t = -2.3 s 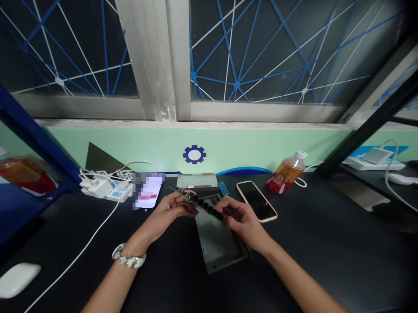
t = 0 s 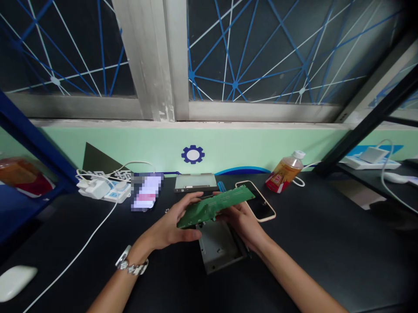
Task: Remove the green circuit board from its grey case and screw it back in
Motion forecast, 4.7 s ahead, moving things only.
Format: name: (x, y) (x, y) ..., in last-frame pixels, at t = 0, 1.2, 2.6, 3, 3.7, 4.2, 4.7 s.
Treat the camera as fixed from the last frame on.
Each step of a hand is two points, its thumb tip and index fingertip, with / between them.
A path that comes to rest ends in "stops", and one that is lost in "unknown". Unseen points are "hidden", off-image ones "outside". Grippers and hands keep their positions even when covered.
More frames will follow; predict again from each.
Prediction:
green circuit board: (214, 207) (198, 202) (205, 194) (205, 196) (207, 199) (210, 203) (215, 193)
left hand: (201, 237)/(204, 194) (176, 190)/(173, 202) (178, 192)/(181, 180) (177, 193)/(179, 190) (172, 194)/(183, 190) (193, 207)/(198, 198) (191, 203)/(198, 192)
right hand: (222, 201)/(215, 197) (227, 198)/(232, 222) (235, 196)/(234, 179) (231, 198)/(231, 202) (241, 197)/(230, 186) (234, 193)/(237, 173) (226, 198)/(226, 204)

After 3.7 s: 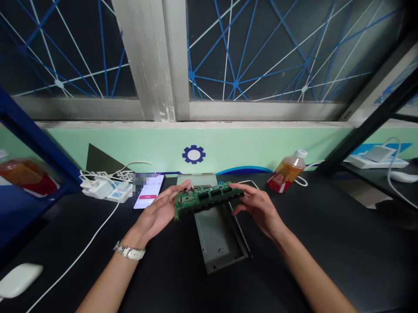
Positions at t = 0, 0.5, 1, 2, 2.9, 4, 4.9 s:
green circuit board: (208, 199) (211, 203) (215, 193) (204, 233) (207, 207) (211, 221) (214, 219)
left hand: (173, 194)/(184, 190) (194, 207)/(199, 198) (192, 203)/(199, 192) (200, 202)/(201, 187) (190, 195)/(189, 188) (203, 209)/(207, 202) (202, 206)/(207, 192)
right hand: (241, 197)/(231, 186) (235, 193)/(238, 173) (226, 198)/(227, 204) (207, 241)/(198, 215) (220, 209)/(222, 188) (225, 217)/(211, 211) (215, 219)/(214, 193)

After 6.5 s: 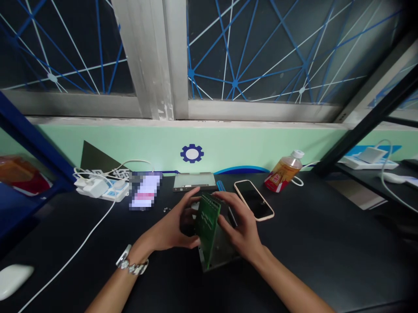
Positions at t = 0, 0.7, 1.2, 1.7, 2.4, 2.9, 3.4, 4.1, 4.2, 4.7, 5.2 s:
green circuit board: (208, 228) (212, 206) (208, 217) (210, 214) (201, 216) (204, 217) (202, 231) (204, 233) (204, 233) (207, 235) (208, 234)
grey metal case: (220, 241) (220, 241) (220, 241) (220, 241) (220, 241) (220, 241) (220, 241) (220, 241) (220, 241) (214, 236) (211, 234)
left hand: (203, 242)/(201, 189) (205, 221)/(209, 204) (198, 203)/(202, 200) (196, 201)/(204, 199) (206, 207)/(212, 206) (196, 206)/(197, 202) (197, 219)/(193, 217) (199, 223)/(193, 230) (198, 223)/(193, 231) (197, 213)/(195, 218) (197, 199)/(205, 198)
right hand: (219, 215)/(215, 196) (223, 204)/(224, 201) (218, 208)/(217, 204) (217, 206)/(215, 200) (204, 274)/(213, 193) (214, 212)/(216, 189) (215, 219)/(214, 204) (217, 222)/(212, 206) (217, 224)/(211, 208) (209, 228)/(215, 227) (214, 225)/(216, 228)

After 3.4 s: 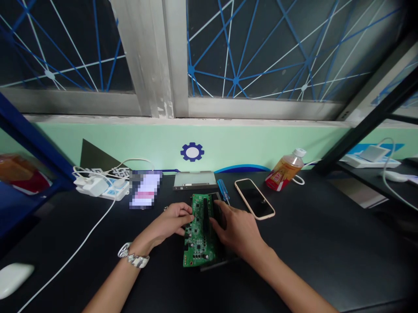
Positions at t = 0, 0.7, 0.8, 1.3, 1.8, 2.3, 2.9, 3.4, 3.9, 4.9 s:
green circuit board: (203, 230) (205, 232) (205, 232) (208, 233) (210, 233) (213, 231) (215, 230) (208, 229) stops
grey metal case: (218, 242) (218, 242) (218, 242) (215, 235) (213, 233) (216, 232) (218, 231) (211, 230) stops
blue-handled screwdriver: (226, 197) (226, 197) (226, 197) (226, 197) (226, 197) (226, 197) (226, 197) (226, 197) (228, 201) (218, 152)
left hand: (198, 217)/(193, 216) (200, 222)/(194, 229) (199, 222)/(193, 230) (198, 212)/(196, 217) (198, 198)/(206, 197) (196, 199)/(205, 198) (195, 199)/(202, 198) (166, 203)/(169, 202) (171, 206)/(173, 209) (183, 191)/(183, 189)
right hand: (216, 218)/(215, 203) (218, 221)/(213, 204) (218, 223)/(212, 207) (210, 227)/(216, 226) (215, 224)/(217, 227) (218, 221)/(221, 225) (229, 222)/(231, 211) (227, 225)/(224, 216) (231, 212)/(235, 212) (213, 163)/(212, 168)

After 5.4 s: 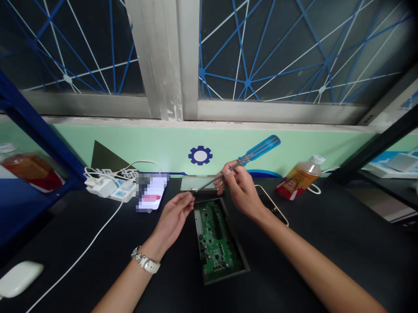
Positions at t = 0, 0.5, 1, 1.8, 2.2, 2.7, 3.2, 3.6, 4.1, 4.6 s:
blue-handled screwdriver: (238, 163) (236, 164) (229, 156) (202, 172) stops
left hand: (192, 198)/(191, 195) (191, 197)/(191, 195) (192, 198)/(191, 195) (197, 205)/(202, 203) (199, 203)/(202, 198) (203, 198)/(203, 198) (203, 199)/(207, 197) (205, 202)/(207, 197) (204, 199)/(205, 198) (205, 200)/(207, 193)
right hand: (225, 170)/(223, 175) (224, 171)/(222, 176) (214, 169)/(213, 173) (198, 183)/(200, 189) (196, 186)/(201, 190) (195, 186)/(203, 190) (201, 189)/(193, 186) (199, 189)/(201, 193) (196, 189)/(201, 188) (200, 186)/(197, 186)

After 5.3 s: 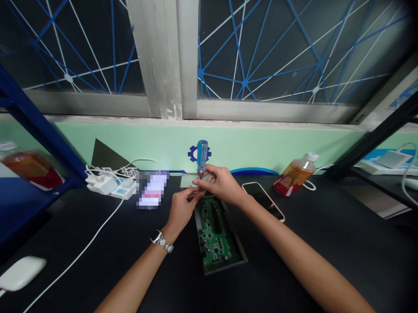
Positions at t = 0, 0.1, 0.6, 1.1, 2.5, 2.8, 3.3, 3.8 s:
blue-handled screwdriver: (201, 170) (201, 170) (201, 171) (203, 171) (203, 170) (203, 170) (204, 170) (210, 163)
left hand: (204, 193)/(205, 192) (203, 194)/(206, 192) (206, 195)/(204, 189) (204, 194)/(203, 194) (203, 193)/(208, 190) (202, 194)/(208, 192) (196, 199)/(204, 199) (172, 204)/(175, 203)
right hand: (196, 183)/(201, 181) (198, 184)/(198, 181) (199, 183)/(200, 184) (195, 181)/(205, 179) (195, 173)/(207, 171) (200, 174)/(202, 176) (198, 175)/(205, 172) (205, 167)/(209, 166)

